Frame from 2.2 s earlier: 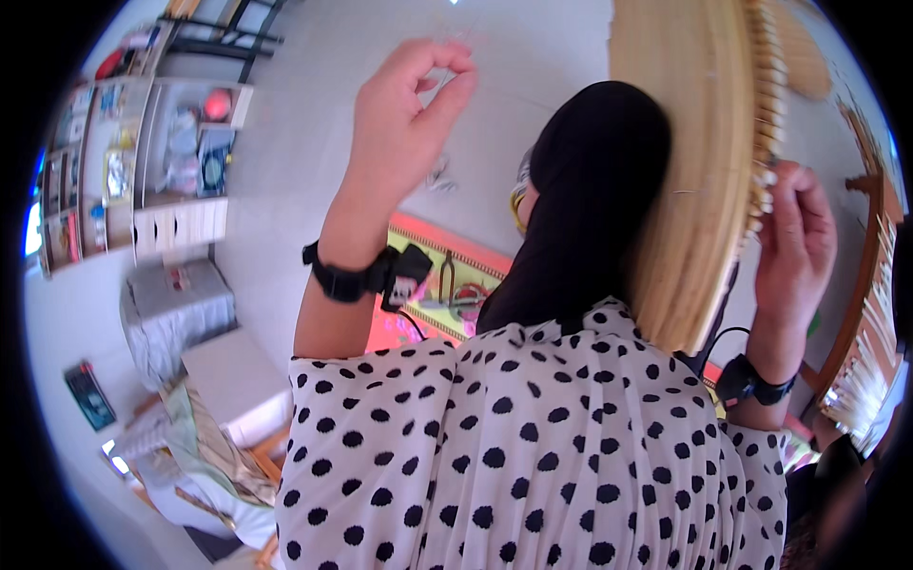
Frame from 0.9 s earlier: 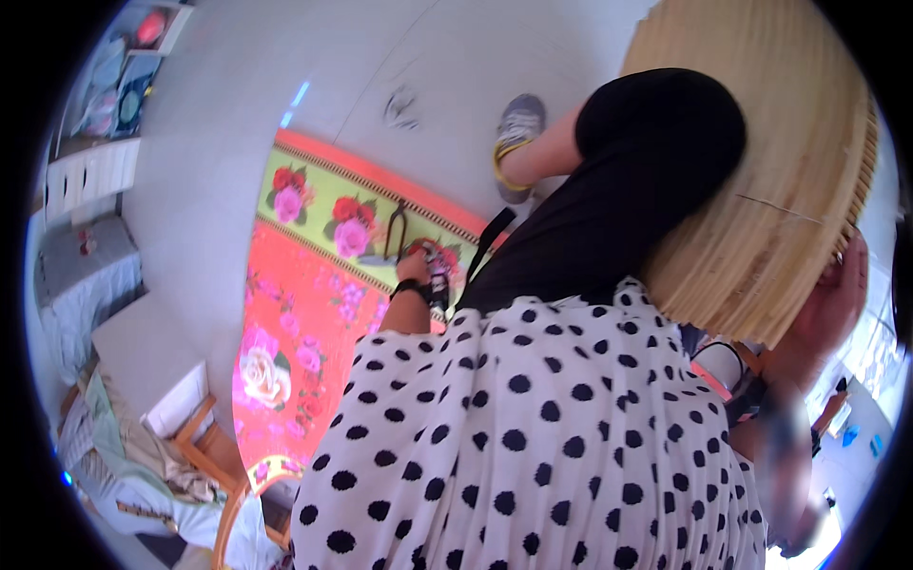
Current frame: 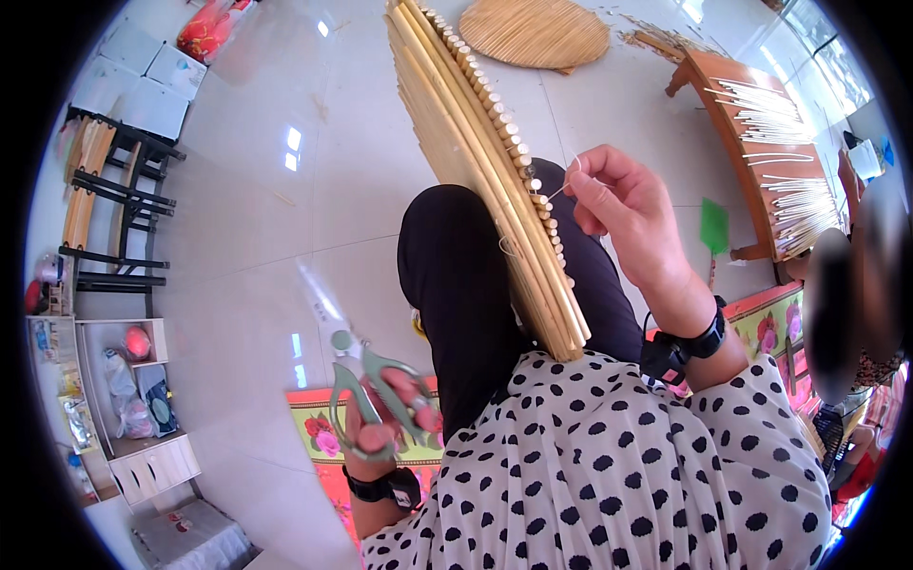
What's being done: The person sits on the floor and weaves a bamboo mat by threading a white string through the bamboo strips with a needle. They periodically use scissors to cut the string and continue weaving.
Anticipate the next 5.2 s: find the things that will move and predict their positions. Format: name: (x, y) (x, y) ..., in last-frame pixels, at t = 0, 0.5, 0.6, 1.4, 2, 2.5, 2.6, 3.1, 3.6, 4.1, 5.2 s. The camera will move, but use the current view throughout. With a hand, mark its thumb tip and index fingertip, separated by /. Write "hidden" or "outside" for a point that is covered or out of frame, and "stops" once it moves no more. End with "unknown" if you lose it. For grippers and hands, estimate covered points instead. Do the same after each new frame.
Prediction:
round bamboo mat: (488, 178) (488, 178) (488, 178) (488, 178) (488, 178) (488, 178) (488, 178) (488, 178) (488, 178) (490, 188) (459, 156)
green-handled scissors: (357, 368) (597, 346) (612, 329) (641, 260) (581, 274) (272, 311) (288, 320) (400, 434) hidden hidden hidden
long white string: (508, 247) (508, 247) (508, 247) (508, 247) (508, 247) (508, 247) (508, 247) (508, 247) (508, 247) (501, 224) (474, 210)
short white string offcut: (562, 187) (584, 177) (589, 173) (586, 191) (574, 196) (681, 121) hidden hidden hidden hidden hidden
left hand: (387, 435)/(409, 386) (530, 482)/(555, 431) (548, 459)/(563, 411) (558, 414)/(577, 361) (548, 410)/(574, 356) (384, 365)/(394, 294) (350, 339)/(352, 311) (430, 436)/(429, 443) (356, 341)/(348, 337) (494, 250)/(484, 232) (471, 239)/(471, 224)
right hand: (569, 175)/(568, 182) (585, 177)/(582, 186) (585, 180)/(583, 188) (584, 198)/(583, 202) (570, 204)/(568, 206) (663, 135)/(664, 151) (650, 155)/(657, 166) (651, 186)/(647, 176) (525, 272)/(571, 89) (578, 239)/(604, 102) (523, 285)/(547, 133)

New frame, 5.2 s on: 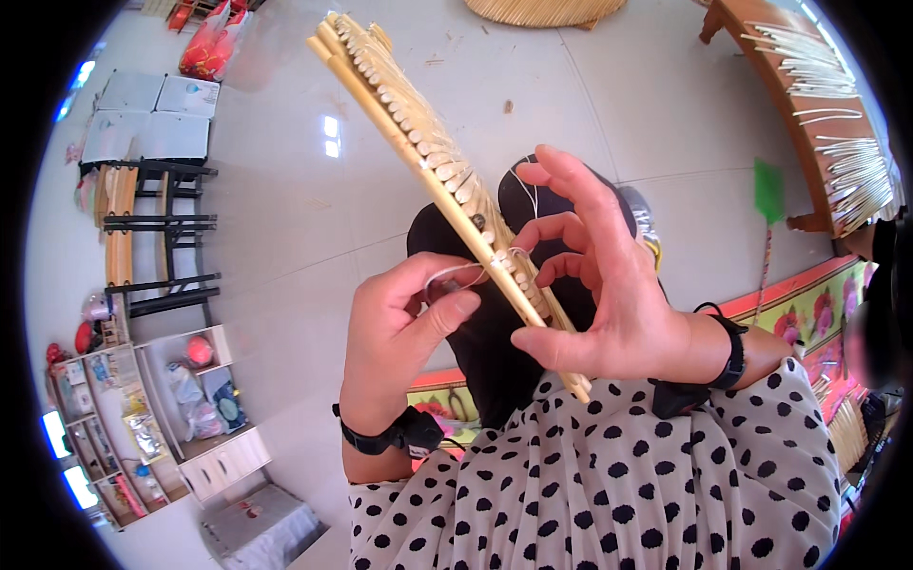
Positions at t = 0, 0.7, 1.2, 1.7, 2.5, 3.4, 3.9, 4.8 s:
long white string: (459, 269) (489, 277) (515, 246) (476, 294) (389, 286) (400, 237) (426, 236) (432, 244)
left hand: (466, 292)/(469, 267) (342, 398)/(339, 375) (449, 314)/(452, 278) (330, 329)/(306, 295) (316, 284)/(339, 298) (461, 287)/(370, 257) (488, 279)/(405, 244) (453, 279)/(415, 258)
right hand: (525, 341)/(542, 151) (541, 274)/(532, 192) (533, 247)/(531, 230) (551, 274)/(532, 237) (537, 272)/(510, 225) (542, 346)/(496, 250) (543, 364)/(496, 261) (556, 339)/(506, 252)

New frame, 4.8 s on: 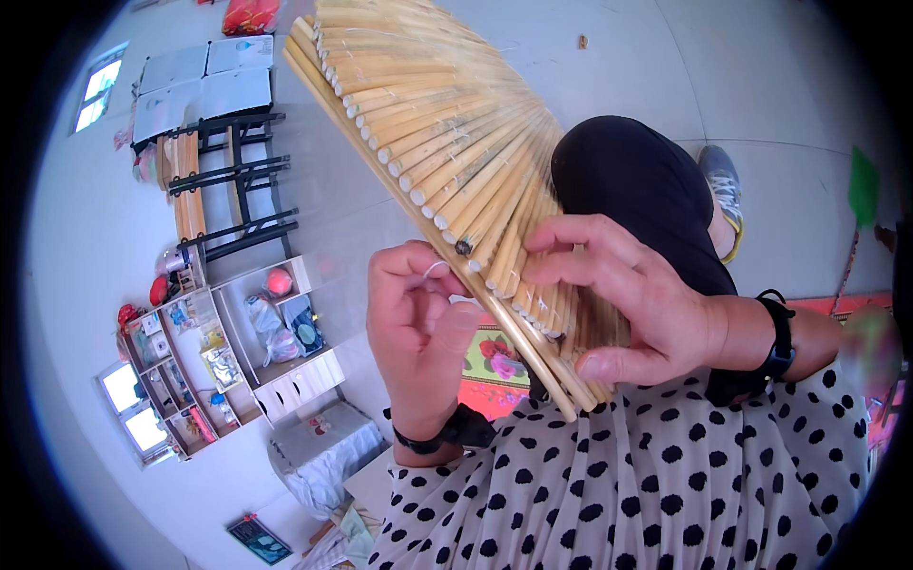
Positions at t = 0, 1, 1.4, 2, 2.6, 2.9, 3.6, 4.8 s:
round bamboo mat: (449, 185) (443, 176) (446, 166) (434, 154) (438, 151) (435, 152) (428, 151) (438, 158)
left hand: (469, 297)/(434, 268) (488, 283)/(479, 247) (477, 285)/(469, 246) (470, 280)/(456, 230) (456, 281)/(444, 224) (446, 279)/(414, 199) (458, 283)/(400, 208) (448, 234)/(370, 177)
right hand: (574, 367)/(532, 268) (549, 302)/(507, 241) (550, 314)/(510, 233) (546, 345)/(506, 208) (530, 352)/(491, 228) (530, 341)/(493, 224) (539, 363)/(491, 219) (544, 340)/(490, 184)

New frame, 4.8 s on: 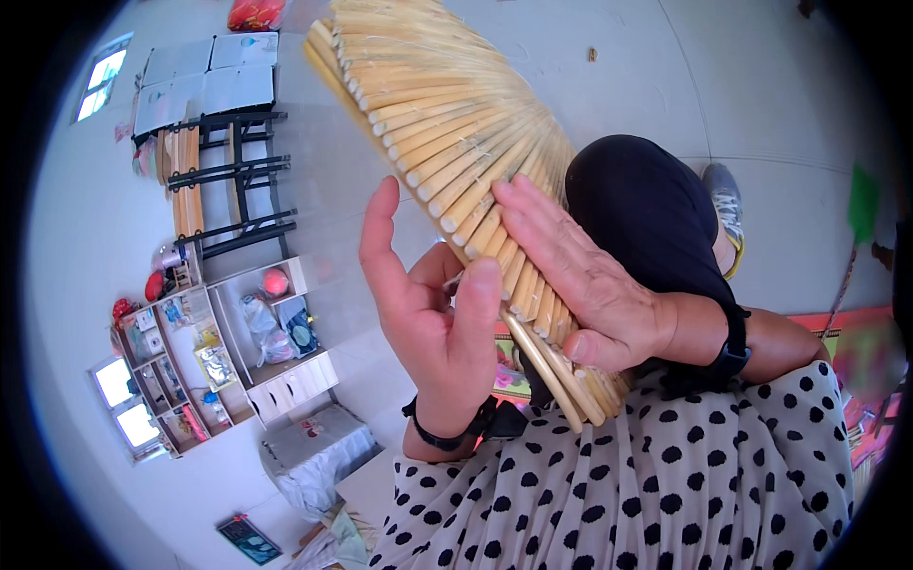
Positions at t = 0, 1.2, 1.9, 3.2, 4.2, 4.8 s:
round bamboo mat: (464, 185) (576, 155) (607, 102) (431, 332) stops
long white string: (454, 282) (589, 196) (633, 172) (362, 438) (413, 456) (364, 444)
metal needle: hidden hidden hidden (307, 446) (327, 423) (216, 417)
left hand: (468, 260)/(385, 195) (506, 264)/(502, 252) (548, 226)/(549, 215) (280, 429)/(295, 437) (335, 401)/(314, 411) (202, 418)/(202, 407)
right hand: (557, 365)/(508, 208) (648, 315)/(659, 180) (735, 281)/(709, 195) (424, 426)/(409, 411) (341, 415)/(316, 417) (352, 376)/(347, 369)

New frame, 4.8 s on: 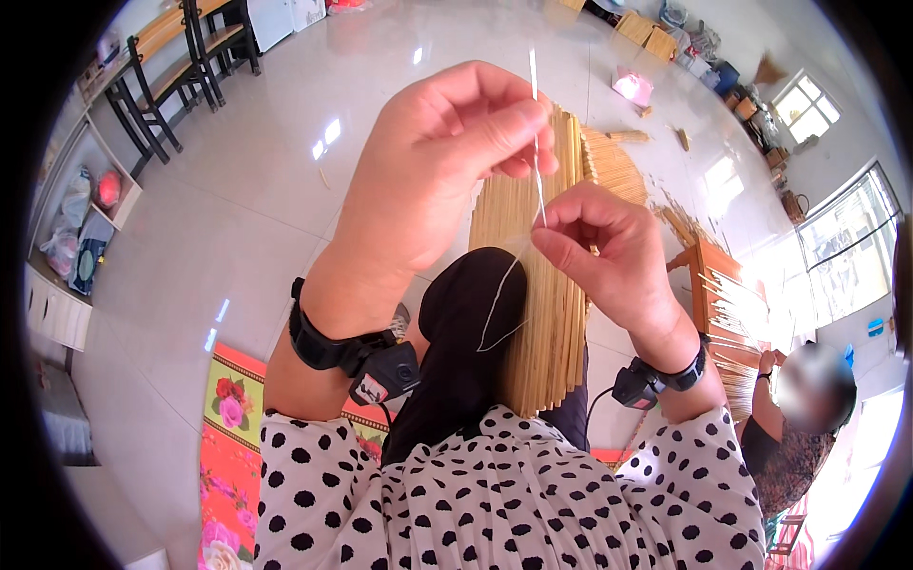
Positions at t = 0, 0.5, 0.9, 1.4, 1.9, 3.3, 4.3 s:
round bamboo mat: (542, 264) (542, 264) (542, 264) (530, 247) (531, 246) (529, 244) (519, 242)
long white string: (499, 299) (473, 277) (465, 289) (529, 283) (546, 277) (550, 275) (561, 281)
metal needle: (536, 128) (400, 93) (409, 160) (560, 232) (583, 227) (558, 238) (560, 273)
left hand: (532, 107)/(544, 112) (316, 34)/(366, 20) (410, 188)/(428, 185) (548, 244)/(545, 264) (574, 237)/(571, 258) (543, 252)/(535, 262) (532, 280)/(538, 276)
right hand: (538, 238)/(542, 231) (604, 224)/(602, 191) (579, 334)/(624, 257) (554, 333)/(606, 263) (558, 323)/(601, 266) (593, 295)/(598, 280) (595, 294)/(599, 279)

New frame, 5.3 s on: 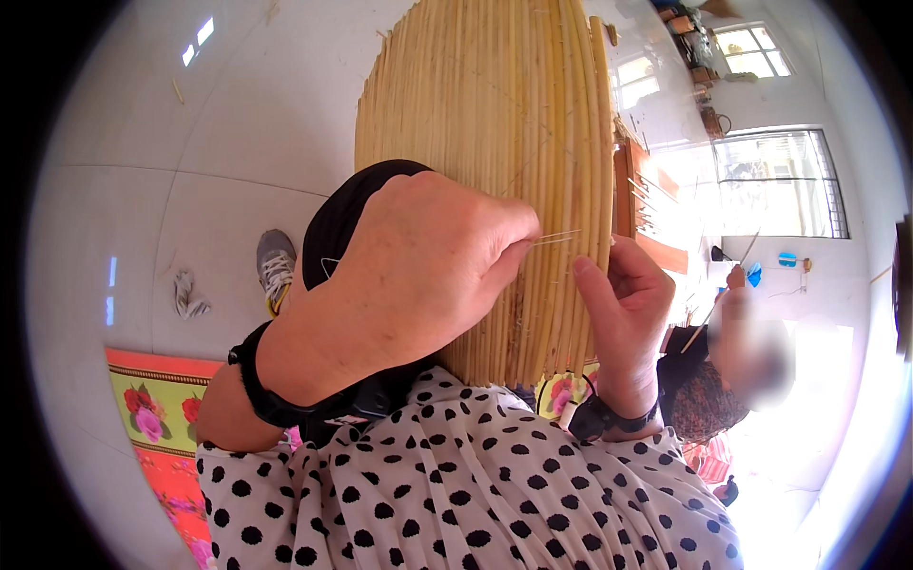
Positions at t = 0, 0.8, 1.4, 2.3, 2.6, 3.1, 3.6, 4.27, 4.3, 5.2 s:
round bamboo mat: (492, 178) (508, 149) (477, 124) (467, 130) (463, 132) (481, 137) (504, 154) (527, 212) (526, 214) (525, 223)
long white string: (551, 242) (460, 261) (378, 198) (405, 180) (403, 187) (402, 204) (440, 256) (381, 273) (383, 273) (452, 317)
metal needle: (556, 234) (476, 192) (387, 162) (418, 133) (417, 137) (424, 133) (489, 132) hidden hidden hidden
left hand: (501, 243)/(511, 234) (423, 209)/(450, 193) (338, 173)/(385, 151) (392, 139)/(417, 125) (386, 146)/(417, 129) (389, 155)/(411, 132) (453, 141)/(453, 137) (554, 327)/(547, 329) (555, 332)/(548, 334) (579, 362)/(575, 360)
right hand: (577, 260)/(577, 235) (523, 254)/(525, 198) (496, 233)/(478, 169) (467, 135)/(457, 129) (464, 138)/(462, 110) (486, 152)/(481, 111) (511, 191)/(511, 117) (603, 245)/(579, 185) (605, 248)/(582, 188) (605, 188)/(601, 187)

